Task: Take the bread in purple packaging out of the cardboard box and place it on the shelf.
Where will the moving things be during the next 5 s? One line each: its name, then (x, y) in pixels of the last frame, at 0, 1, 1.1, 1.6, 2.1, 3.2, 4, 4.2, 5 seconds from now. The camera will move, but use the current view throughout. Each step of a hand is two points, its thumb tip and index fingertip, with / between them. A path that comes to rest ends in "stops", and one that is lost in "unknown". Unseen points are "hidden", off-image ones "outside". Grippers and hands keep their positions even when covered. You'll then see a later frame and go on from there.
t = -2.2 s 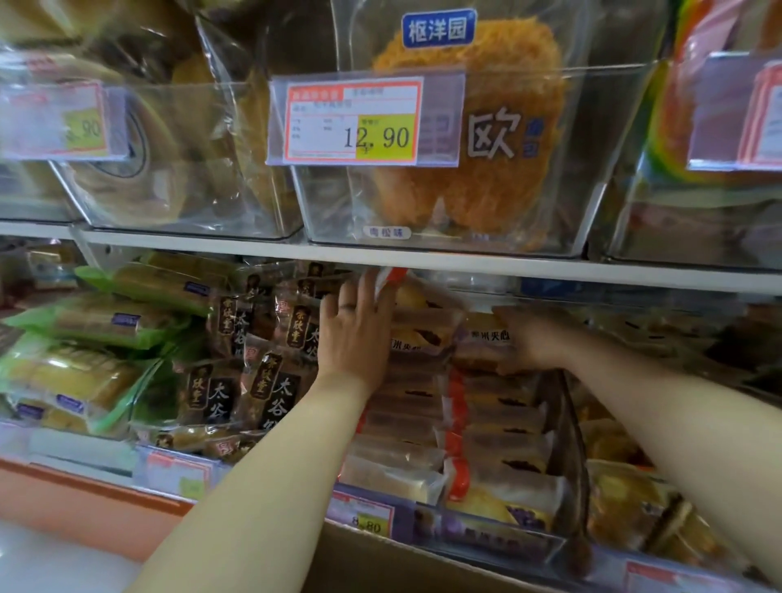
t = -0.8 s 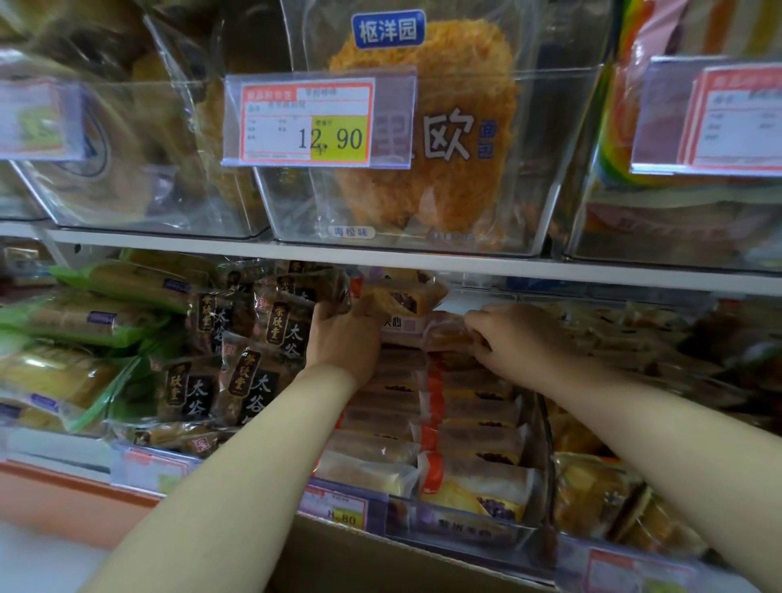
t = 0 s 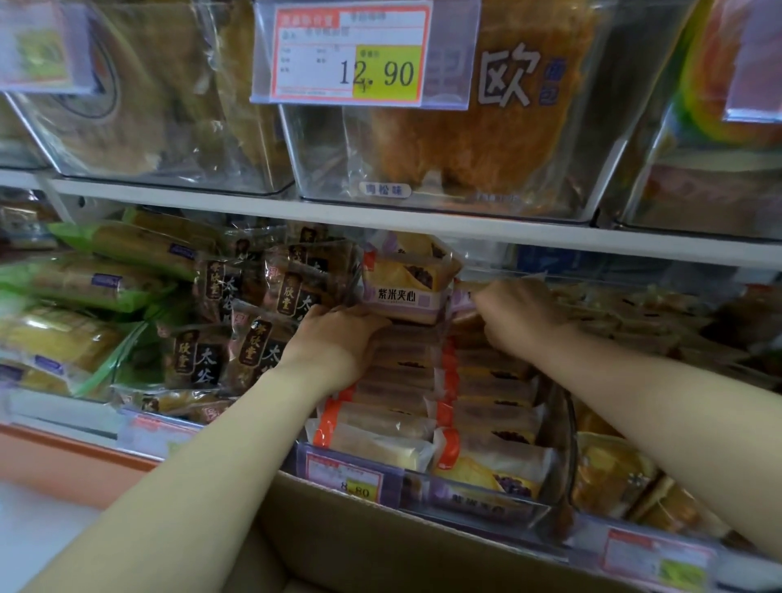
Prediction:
purple-wrapped bread pack: (474, 306) (490, 306) stops
left hand: (380, 325)/(394, 307) (379, 332)/(396, 304) (376, 335)/(400, 307) (380, 335)/(401, 310) (372, 335)/(395, 311) (136, 564)/(169, 535) (127, 585)/(160, 543) (129, 592)/(160, 554) (126, 584)/(159, 555)
right hand: (489, 309)/(472, 303) (445, 238)/(431, 237) (448, 233)/(437, 234) (461, 235)/(453, 243) (451, 261)/(453, 242) outside outside outside outside

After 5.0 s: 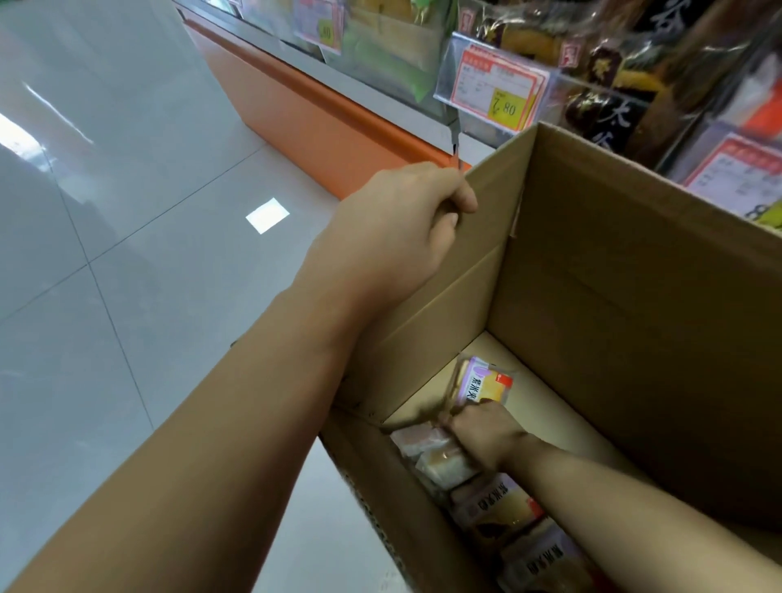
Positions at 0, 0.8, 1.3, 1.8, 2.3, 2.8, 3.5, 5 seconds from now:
pair of purple-wrapped bread packs: (436, 456) hidden outside hidden hidden outside outside hidden
purple-wrapped bread pack: (481, 386) (481, 386) (481, 386) (481, 386) (481, 386) (481, 386) (481, 386) (466, 389)
left hand: (446, 207)/(472, 201) outside outside outside outside outside outside (461, 226)/(493, 201)

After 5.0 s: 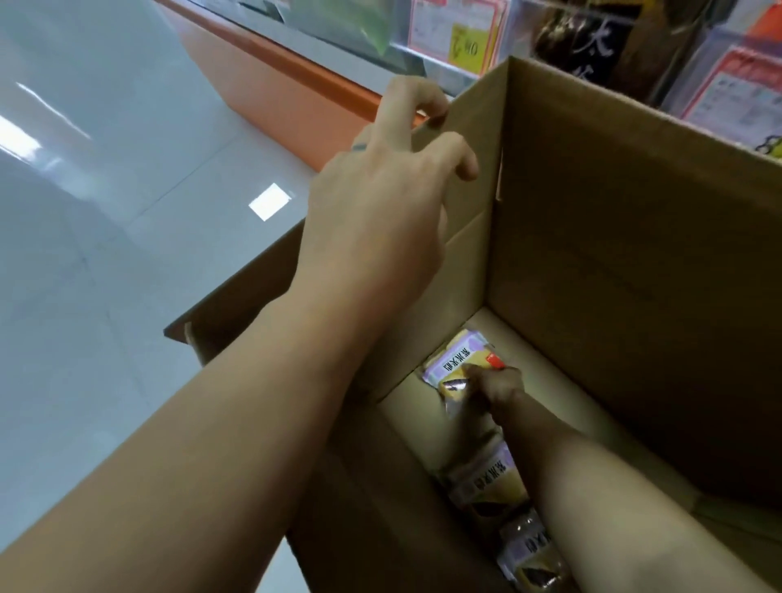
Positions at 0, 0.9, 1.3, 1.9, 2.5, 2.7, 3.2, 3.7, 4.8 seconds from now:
purple-wrapped bread pack: (462, 368) (510, 375) (452, 373) (469, 361) (572, 336) hidden hidden hidden hidden
purple-wrapped bread pack: (535, 553) (535, 553) (535, 553) (555, 526) (661, 513) hidden hidden outside outside
left hand: (420, 193)/(455, 161) (492, 354)/(491, 310) (448, 345)/(435, 314) (470, 333)/(461, 305) (568, 345)/(554, 328) (704, 209)/(772, 207) unknown
right hand: (457, 368)/(478, 370) (519, 356)/(500, 332) (578, 503)/(585, 479) (565, 516)/(583, 511) (652, 455)/(639, 350) unknown

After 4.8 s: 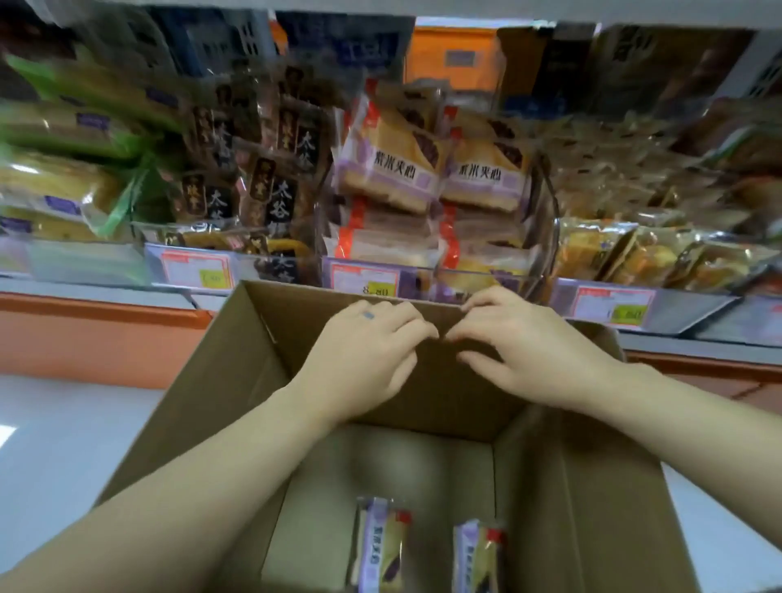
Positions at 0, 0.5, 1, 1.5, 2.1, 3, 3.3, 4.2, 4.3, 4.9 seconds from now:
purple-wrapped bread pack: (391, 161) (391, 161) (391, 161) (391, 161) (391, 161) (391, 161) (391, 161) (391, 161) (391, 161) (393, 183)
purple-wrapped bread pack: (381, 547) (381, 547) (381, 547) (381, 547) (374, 579) (432, 533) (468, 444) (483, 179) (489, 177) (489, 165)
purple-wrapped bread pack: (479, 558) (479, 558) (489, 581) (410, 537) (384, 570) (409, 538) (441, 460) (488, 199) (496, 196) (486, 188)
left hand: (412, 344)/(426, 332) (473, 486)/(483, 483) (509, 544)/(505, 537) (418, 487)/(418, 489) (411, 521)/(403, 531) (428, 540)/(412, 514) (456, 453)/(455, 437) (467, 224)/(438, 174) (466, 214)/(446, 156) (371, 188)/(394, 113)
right hand: (458, 356)/(443, 343) (538, 410)/(520, 391) unknown

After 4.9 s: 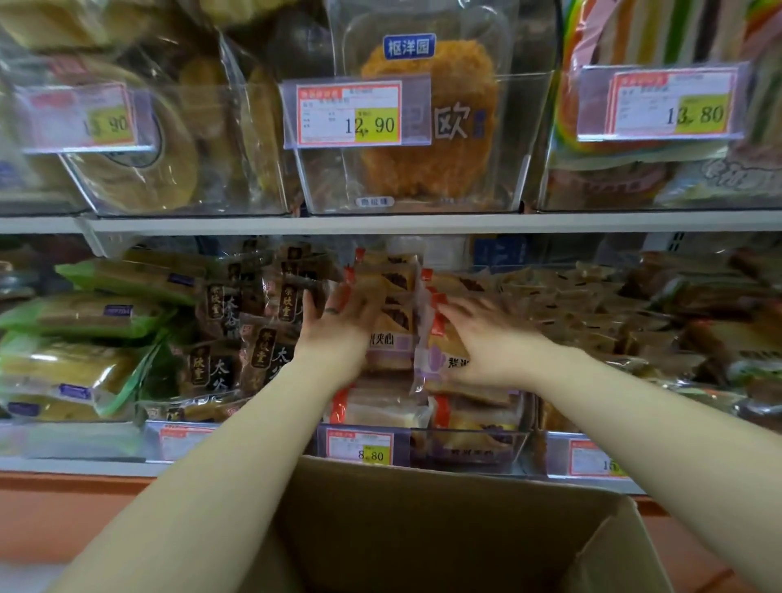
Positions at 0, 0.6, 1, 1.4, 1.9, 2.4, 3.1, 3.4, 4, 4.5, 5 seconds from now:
purple-wrapped bread pack: (385, 284) (385, 284) (385, 284) (375, 274) (378, 276) (380, 270) (379, 268) (376, 278) (376, 271) (374, 276) (382, 271)
purple-wrapped bread pack: (381, 328) (362, 319) (376, 296) (376, 296) (376, 296) (376, 296) (376, 296) (376, 296) (376, 296) (373, 297) (373, 290)
purple-wrapped bread pack: (464, 315) (467, 335) (469, 348) stops
purple-wrapped bread pack: (462, 355) (406, 341) (382, 348) (388, 353) (389, 348) (389, 350) (390, 344) (386, 348) (386, 337) (389, 343) (383, 330)
left hand: (361, 342)/(378, 280) (346, 298)/(344, 251) (374, 360)/(348, 309) (379, 387)/(375, 315) (380, 385)/(383, 311) (381, 387)/(386, 312) (370, 387)/(386, 302) (369, 391)/(382, 297) (369, 373)/(380, 300) (364, 355)/(386, 298) (369, 350)/(368, 292)
right hand: (428, 374)/(431, 294) (409, 340)/(381, 287) (388, 286)/(373, 271) (383, 304)/(385, 295) (388, 296)/(391, 305) (410, 277)/(396, 258) (404, 278)/(391, 247) (377, 308)/(391, 300) (386, 277)/(378, 261) (390, 309)/(389, 307) (384, 297)/(369, 278)

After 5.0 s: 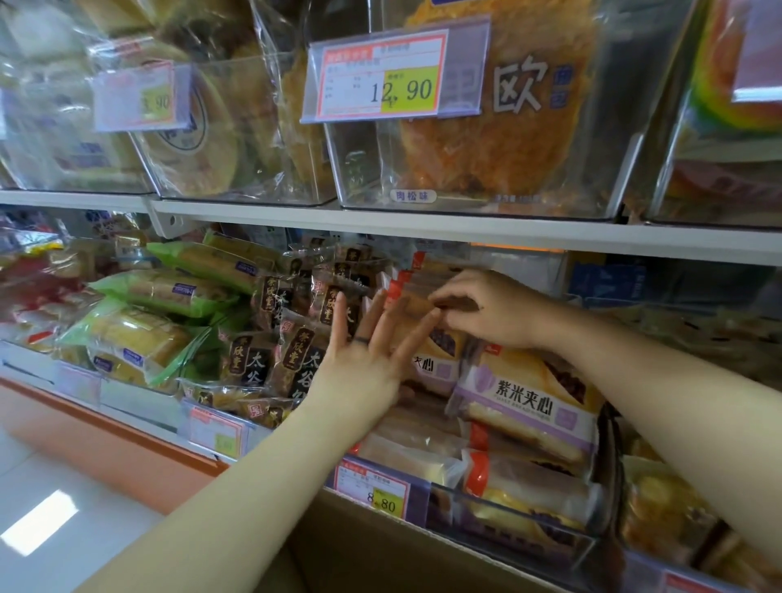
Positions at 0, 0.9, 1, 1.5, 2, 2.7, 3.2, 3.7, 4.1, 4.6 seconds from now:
purple-wrapped bread pack: (422, 306) (435, 301) (435, 303) (435, 311) (435, 311) (428, 309) (437, 312) (431, 304) stops
purple-wrapped bread pack: (425, 355) (434, 353) (430, 353) (429, 354) (429, 357) (426, 358) (430, 358) (432, 347) (410, 342) (410, 342)
left hand: (405, 374)/(415, 307) (437, 360)/(431, 267) (435, 359)/(431, 274) (405, 392)/(409, 306) (403, 369)/(408, 305) (392, 373)/(403, 304) (395, 358)/(426, 295) (417, 379)/(456, 306) (491, 395)/(542, 330) (470, 412)/(503, 344)
right hand: (430, 317)/(420, 292) (412, 316)/(439, 273) (414, 329)/(432, 282) (471, 268)/(475, 258) (470, 281)/(479, 260) (416, 289)/(415, 296) (442, 347)/(435, 292) (509, 384)/(515, 336) (536, 399)/(539, 353) (550, 305)/(543, 307)

